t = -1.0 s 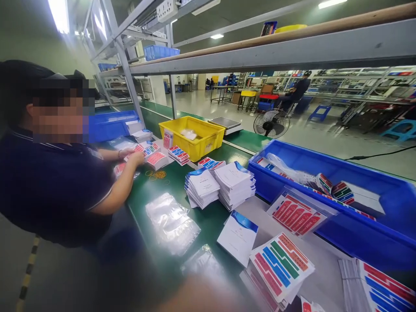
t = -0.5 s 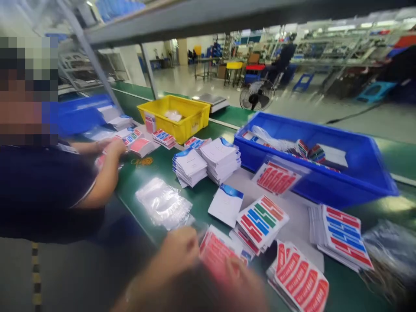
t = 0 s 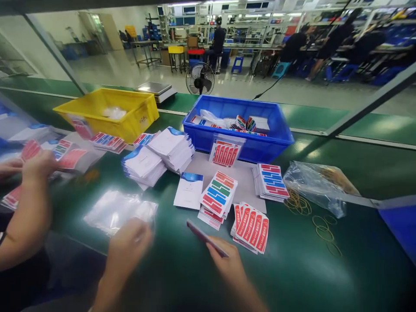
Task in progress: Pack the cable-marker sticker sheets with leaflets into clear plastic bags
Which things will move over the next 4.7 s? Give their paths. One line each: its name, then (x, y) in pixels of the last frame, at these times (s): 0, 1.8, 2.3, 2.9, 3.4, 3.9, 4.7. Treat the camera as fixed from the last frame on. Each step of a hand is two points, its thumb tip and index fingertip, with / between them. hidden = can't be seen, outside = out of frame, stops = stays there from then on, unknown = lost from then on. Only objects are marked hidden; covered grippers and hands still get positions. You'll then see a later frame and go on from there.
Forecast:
bundle of sticker sheets and leaflet: (206, 238) hidden hidden (198, 258) (200, 258) (191, 253) (199, 237)
clear plastic bag: (140, 215) (157, 230) (161, 228) (159, 228) (163, 231) (173, 236) (200, 234)
left hand: (148, 229)/(144, 239) (193, 230)/(190, 231) (196, 234)/(191, 238) (182, 235)/(185, 238) (185, 242)/(187, 246) (187, 252)/(188, 255) (197, 220)/(199, 222)

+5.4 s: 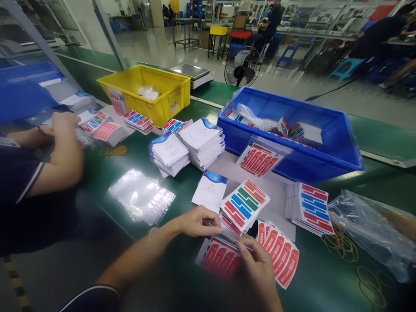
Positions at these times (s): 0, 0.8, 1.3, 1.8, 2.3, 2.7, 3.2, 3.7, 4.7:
bundle of sticker sheets and leaflet: (220, 257) (216, 255) (238, 202) (257, 159) stops
clear plastic bag: (220, 254) (217, 251) (240, 200) (259, 156) stops
white and blue leaflet: (210, 191) (210, 191) (210, 191) (210, 191) (209, 190) (204, 193) (205, 199) (206, 196) (208, 206)
multicolour sticker sheet: (245, 204) (245, 204) (245, 204) (245, 204) (245, 204) (245, 204) (243, 203) (249, 200) (207, 209)
left hand: (220, 233)/(218, 234) (216, 235)/(215, 233) (209, 215)/(208, 216) (202, 193)/(200, 200) (191, 179)/(191, 185) (197, 187)/(203, 189) (201, 191)/(206, 192) (201, 187)/(207, 191) (206, 199)/(210, 198)
right hand: (239, 244)/(237, 249) (224, 246)/(222, 241) unknown

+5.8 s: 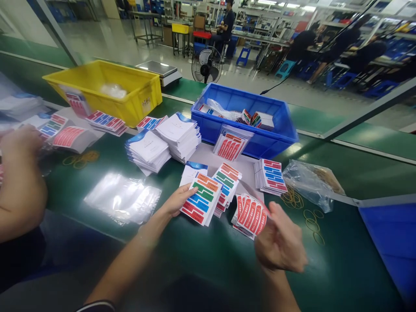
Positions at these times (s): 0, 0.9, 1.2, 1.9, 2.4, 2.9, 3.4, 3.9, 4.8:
white and blue leaflet: (202, 200) (199, 229) (197, 228) (200, 222) (196, 228) (193, 235) (193, 235) (194, 234) (219, 227)
red sticker sheet: (251, 214) (199, 231) (197, 230) (196, 230) (192, 237) (195, 247) (195, 247) (194, 248) (216, 232)
clear plastic bag: hidden (133, 202) (136, 202) (140, 200) (137, 197) (187, 214) (190, 216) (190, 228) (144, 205)
left hand: (199, 188)/(203, 188) (185, 234)/(190, 233) (147, 212)/(148, 210) (144, 214)/(145, 218) (143, 210)/(144, 211) (193, 245)/(186, 252) (192, 241)/(195, 245) (183, 238)/(183, 247) (140, 218)/(138, 226)
right hand: (260, 218)/(263, 207) (195, 233)/(193, 219) (200, 232)/(193, 228) (204, 229)/(201, 228) (202, 234)/(198, 220) (196, 241)/(192, 248) (198, 239)/(195, 247) (197, 240)/(194, 246) (221, 235)/(233, 215)

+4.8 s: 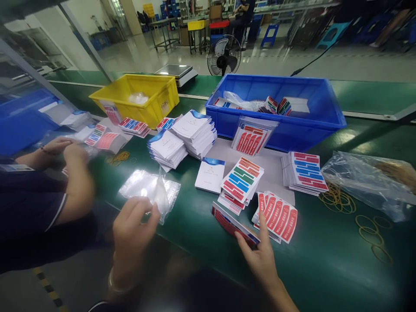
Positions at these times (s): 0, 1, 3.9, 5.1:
white and blue leaflet: (237, 224) (236, 240) hidden hidden
red sticker sheet: (233, 229) (232, 248) hidden (229, 233)
clear plastic bag: (161, 196) (192, 217) hidden (228, 230)
left hand: (158, 207)/(156, 214) (210, 225)/(211, 230) (235, 199)/(231, 208) (228, 209)/(227, 210)
right hand: (238, 233)/(253, 213) (239, 243)/(233, 239) (252, 209)/(248, 212) (239, 219)/(238, 224)

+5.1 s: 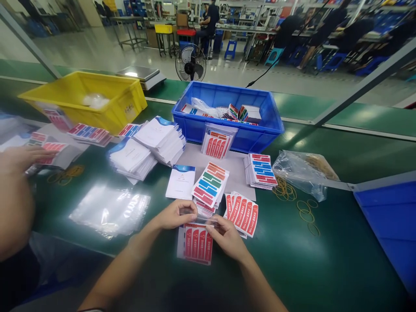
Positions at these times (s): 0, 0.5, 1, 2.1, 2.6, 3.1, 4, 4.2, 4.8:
red sticker sheet: (197, 244) (198, 262) (204, 261) (204, 262) (205, 261) (203, 261) (203, 253) (202, 254) (203, 238)
clear plastic bag: (196, 240) (194, 259) (200, 257) (201, 257) (201, 256) (200, 257) (202, 251) (200, 252) (201, 237)
left hand: (196, 217)/(196, 218) (200, 229)/(196, 228) (198, 224)/(193, 222) (192, 221)/(190, 219) (192, 214)/(190, 215) (194, 222)/(197, 221) (199, 223)/(197, 225) (200, 225)/(199, 226) (190, 213)/(188, 216)
right hand: (207, 226)/(207, 230) (194, 237)/(204, 241) (195, 236)/(204, 241) (196, 235)/(205, 240) (196, 235)/(205, 240) (196, 234)/(205, 240) (203, 224)/(206, 232) (204, 224)/(206, 233) (212, 219)/(212, 224)

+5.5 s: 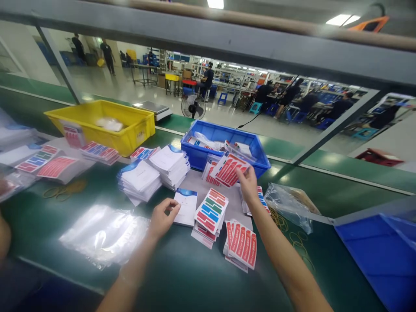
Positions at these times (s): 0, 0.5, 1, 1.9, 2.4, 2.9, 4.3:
red sticker sheet: (231, 170) (215, 172) (209, 173) stops
clear plastic bag: (231, 167) (215, 170) (210, 170) stops
white and blue leaflet: (185, 207) (185, 207) (181, 207) (174, 218) (177, 224) stops
left hand: (178, 205)/(179, 208) (173, 202)/(173, 199) (166, 198)/(167, 196) (170, 202)/(176, 202) (174, 205)/(180, 210) (169, 200)/(190, 210) (167, 199)/(190, 210)
right hand: (238, 170)/(244, 161) (218, 172)/(227, 158) (172, 225)/(173, 209) (195, 213)/(193, 207) (185, 226)/(178, 217) (182, 227)/(175, 220) (180, 229)/(180, 234)

